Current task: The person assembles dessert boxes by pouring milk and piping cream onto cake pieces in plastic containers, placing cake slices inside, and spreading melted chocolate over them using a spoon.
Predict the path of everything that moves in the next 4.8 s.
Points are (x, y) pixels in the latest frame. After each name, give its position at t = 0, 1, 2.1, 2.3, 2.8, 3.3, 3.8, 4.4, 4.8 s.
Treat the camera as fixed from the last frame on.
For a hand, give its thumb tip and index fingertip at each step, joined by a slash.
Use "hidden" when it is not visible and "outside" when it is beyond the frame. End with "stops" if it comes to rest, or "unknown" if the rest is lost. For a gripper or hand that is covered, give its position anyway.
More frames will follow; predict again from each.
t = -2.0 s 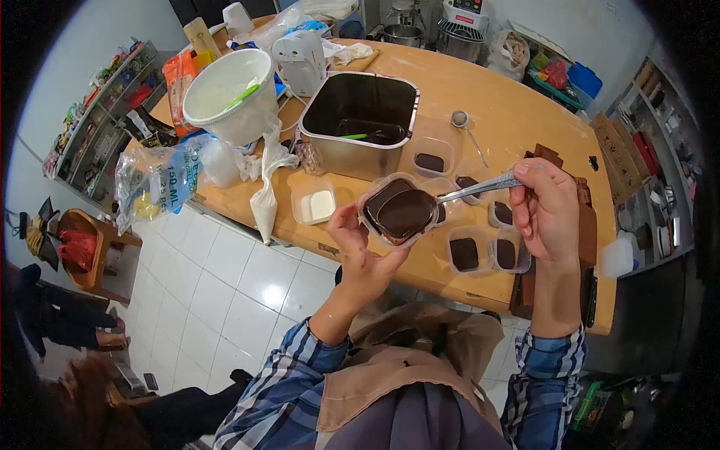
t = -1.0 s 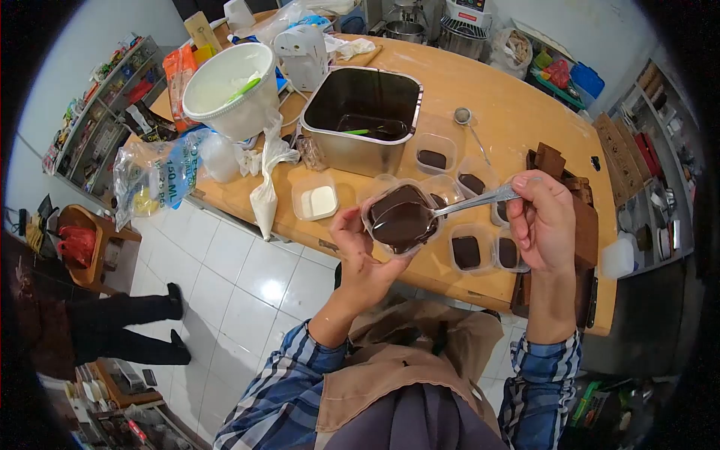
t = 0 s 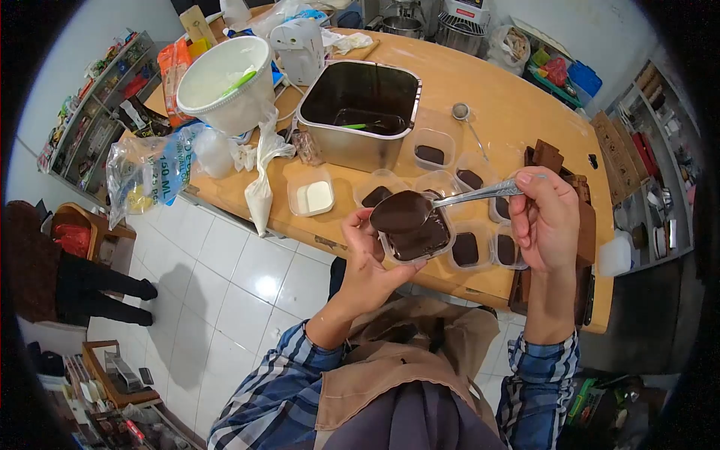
plastic dessert box with chocolate topping: (416, 233) (407, 227) (396, 228) (397, 229) (396, 230) (398, 231) (408, 244) (416, 252) (413, 248)
chocolate-coated metal spoon: (456, 199) (476, 220) (498, 218) (503, 216) (504, 216) (507, 213) (500, 204) (473, 228) (482, 253)
left hand: (422, 260)/(377, 208) (419, 257)/(368, 213) (410, 260)/(359, 217) (411, 260)/(360, 217) (407, 261)/(355, 218) (408, 263)/(359, 220) (415, 276)/(369, 227) (422, 282)/(376, 232) (419, 282)/(374, 228)
right hand: (526, 175)/(515, 178) (550, 202)/(536, 203) (573, 208)/(560, 207) (575, 208)/(563, 205) (574, 208)/(563, 205) (576, 207)/(564, 204) (569, 204)/(559, 199) (542, 227)/(530, 219) (554, 261)/(545, 251)

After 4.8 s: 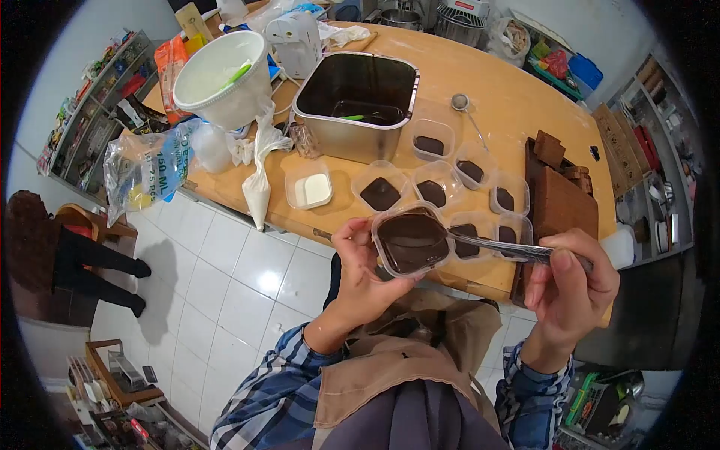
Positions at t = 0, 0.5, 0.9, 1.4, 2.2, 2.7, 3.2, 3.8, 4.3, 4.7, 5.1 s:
plastic dessert box with chocolate topping: (412, 240) (412, 246) (403, 228) (369, 149) (353, 219) (360, 220) (372, 224) (419, 252) (512, 133) (502, 128) (505, 133)
chocolate-coated metal spoon: (481, 243) (475, 216) (455, 194) (437, 100) (388, 114) stops
left hand: (419, 274)/(371, 219) (417, 277)/(371, 219) (413, 256)/(360, 210) (391, 180)/(324, 150) (377, 245)/(313, 218) (382, 245)/(319, 218) (393, 252)/(331, 219) (427, 290)/(378, 223) (422, 262)/(386, 229) (421, 261)/(389, 239) (418, 260)/(387, 243)
right hand: (557, 252)/(548, 242) (551, 216)/(539, 211) (528, 182)/(526, 191) (505, 96)/(505, 104) (388, 125)/(394, 120) (386, 139)/(393, 123) (397, 182)/(392, 130) (448, 280)/(418, 197) (513, 151)/(521, 108) (500, 137)/(496, 104) (476, 131)/(471, 128)

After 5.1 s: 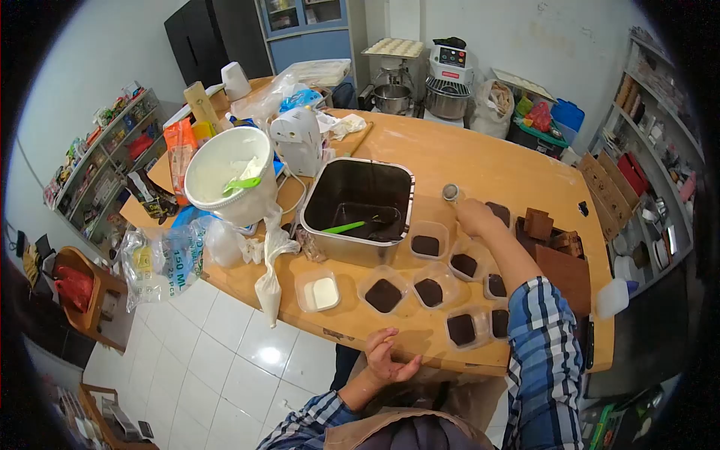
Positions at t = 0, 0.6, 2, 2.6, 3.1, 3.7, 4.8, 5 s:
small metal sieve with handle: (454, 202) (434, 176) (420, 190) stops
square chocolate cake slice: (538, 224) (538, 224) (538, 224) (538, 224) (536, 224) (533, 234) (538, 240) (538, 240)
left hand: (419, 353)/(391, 343) (408, 344)/(402, 338) (412, 350)/(401, 351) stops
right hand: (468, 222)/(464, 219) (463, 172)/(458, 166) (555, 226)/(554, 217) (549, 239)/(546, 231) (550, 222)/(544, 212) (543, 235)/(541, 227) (570, 239)/(580, 227) (571, 240)/(581, 225)

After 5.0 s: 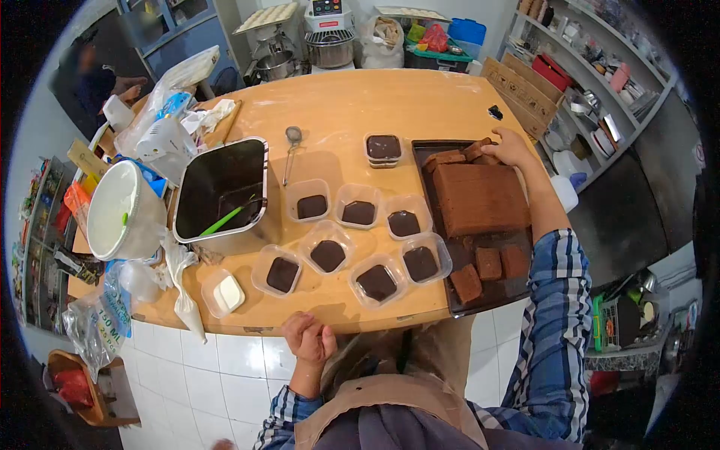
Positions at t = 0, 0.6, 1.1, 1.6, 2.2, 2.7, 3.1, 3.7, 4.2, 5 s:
square chocolate cake slice: (479, 148) (480, 148) (516, 108) (517, 197) (390, 334) (348, 318) (317, 304) (276, 280) (281, 302) (279, 307)
clear plastic container with chocolate base: (279, 272) (279, 272) (279, 272) (279, 272) (279, 272) (279, 272) (279, 272) (276, 293) (288, 305) (289, 307)
left hand: (325, 326)/(319, 327) (327, 325)/(320, 327) (323, 325)/(316, 328) (310, 345)/(309, 346) (370, 341)/(386, 322) (347, 336)/(345, 312) (302, 328)/(266, 303) (294, 304)/(239, 278) (307, 320)/(255, 291) (306, 323)/(260, 292)
right hand: (484, 149)/(493, 130) (473, 140)/(482, 137) (532, 99)/(508, 103) (514, 212)/(517, 183) (392, 356)/(400, 304) (369, 332)/(375, 285) (332, 305)/(334, 269) (283, 278)/(284, 247) (289, 300)/(287, 274) (290, 309)/(293, 300)

